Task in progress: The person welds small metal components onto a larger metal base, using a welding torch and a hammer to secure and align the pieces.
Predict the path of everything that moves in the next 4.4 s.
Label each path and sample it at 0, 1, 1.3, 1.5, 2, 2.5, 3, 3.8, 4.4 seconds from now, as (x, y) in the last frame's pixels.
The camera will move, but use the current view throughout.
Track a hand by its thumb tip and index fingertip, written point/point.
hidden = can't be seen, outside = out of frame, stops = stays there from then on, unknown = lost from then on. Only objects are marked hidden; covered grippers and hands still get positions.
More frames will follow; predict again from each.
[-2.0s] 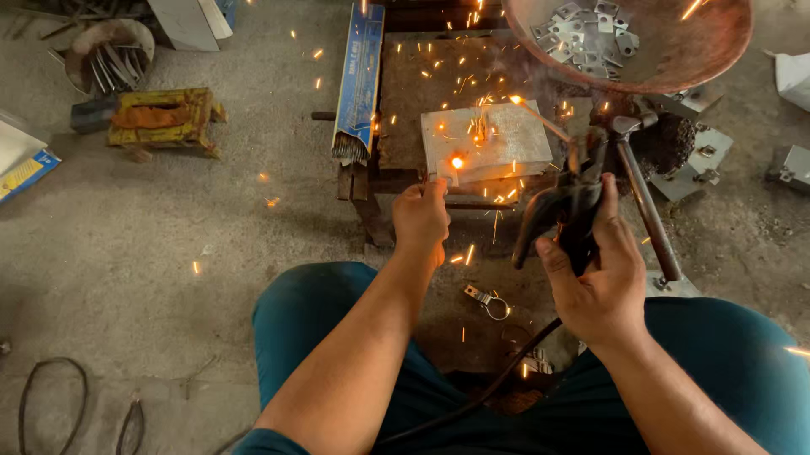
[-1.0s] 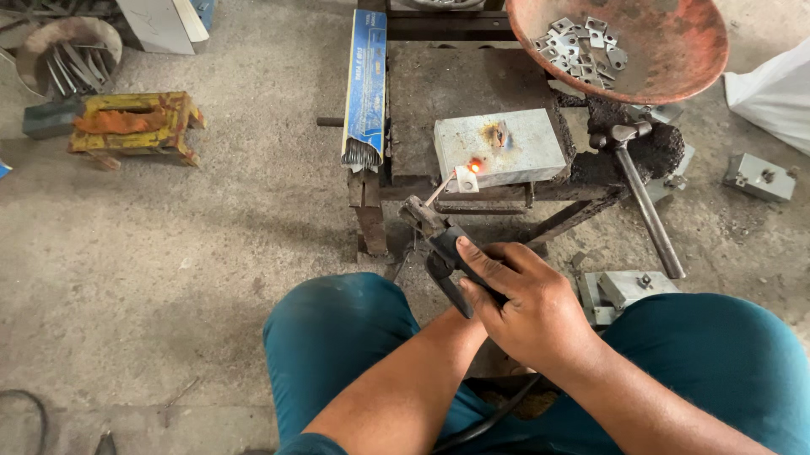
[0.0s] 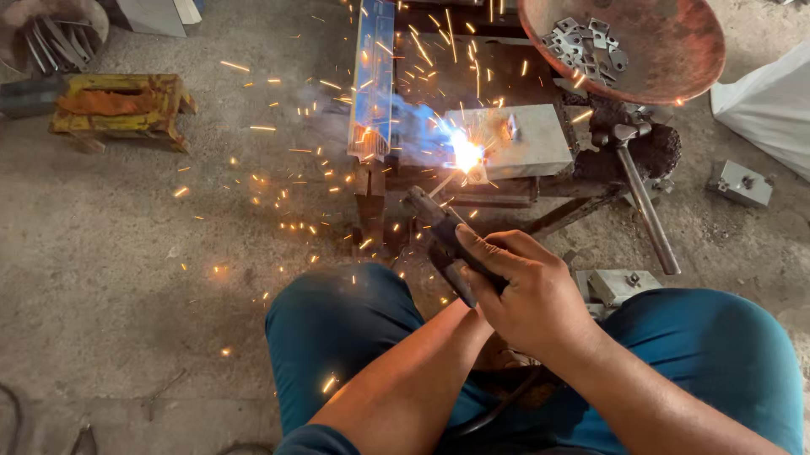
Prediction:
black welding electrode holder: (449, 240) (711, 181) (716, 189) (716, 191) (695, 195) (683, 193) (670, 190) (658, 193) (649, 177)
grey rectangular metal box: (509, 143) (499, 127) (487, 124) (495, 127) (491, 134) (521, 139) (532, 139) stops
small metal tab with hole: (476, 173) (455, 162) (472, 133) (482, 116) (503, 80) (540, 93) (553, 97) stops
left hand: (486, 269)/(479, 243) (569, 216)/(559, 156) (558, 177)/(549, 121) (547, 175)/(547, 123) (452, 94)/(404, 137) (464, 192)/(451, 100) (433, 195)/(432, 166) (580, 400)/(570, 383) (472, 175)/(462, 156)
right hand: (467, 272)/(461, 229) (756, 173)/(728, 161) (755, 175)/(727, 176) (755, 178)/(732, 177) (737, 175)/(714, 173) (720, 166)/(694, 171) (698, 164)/(679, 169) (679, 164)/(665, 165) (652, 165)/(647, 154)

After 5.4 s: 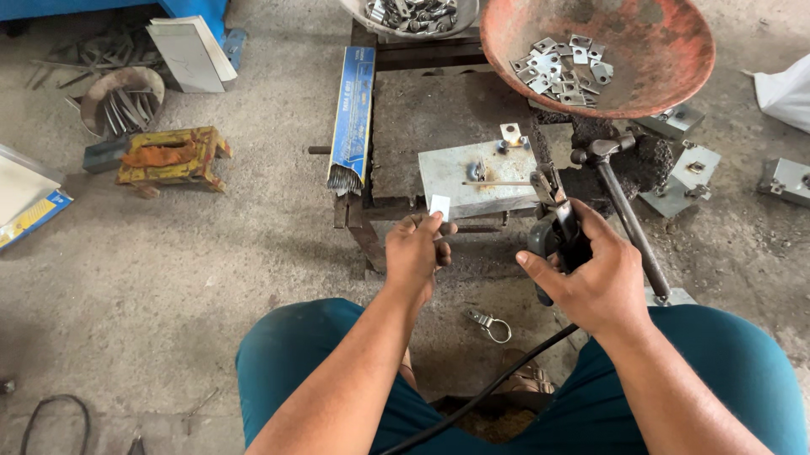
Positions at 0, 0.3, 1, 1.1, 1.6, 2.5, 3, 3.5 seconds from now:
black welding electrode holder: (562, 230) (548, 232) (535, 241) (535, 242) (538, 242) (536, 233) (436, 297) (432, 293)
left hand: (434, 213)/(437, 219) (435, 215)/(440, 227) (439, 220)/(443, 230) (439, 220)/(443, 231) (435, 226)/(439, 234) (443, 220)/(442, 237) (519, 322)/(532, 306) (514, 316)/(513, 296)
right hand: (524, 261)/(566, 205) (515, 267)/(556, 202) (506, 277)/(546, 208) (505, 277)/(547, 207) (507, 279)/(548, 208) (526, 260)/(561, 198) (443, 325)/(439, 277) (436, 315)/(433, 269)

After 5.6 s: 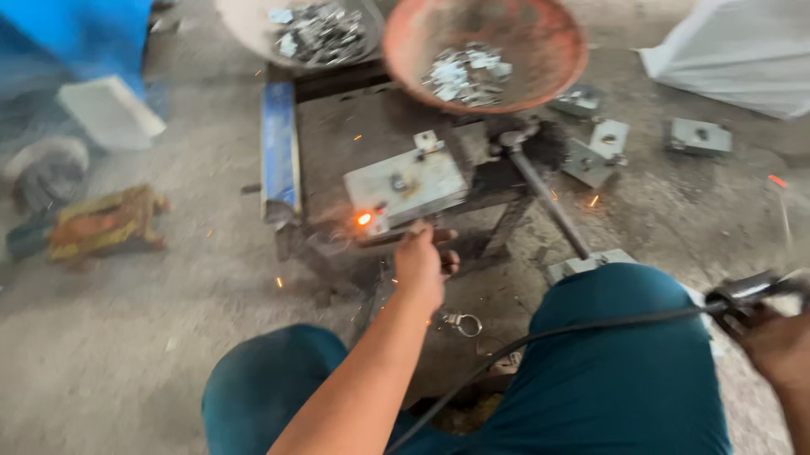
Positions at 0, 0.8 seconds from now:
black welding electrode holder: (749, 293) (698, 374)
grey rectangular metal box: (405, 187) (470, 149)
left hand: (426, 227)/(435, 226) (441, 140)/(438, 154)
right hand: (795, 314)/(779, 315) (725, 389)/(700, 387)

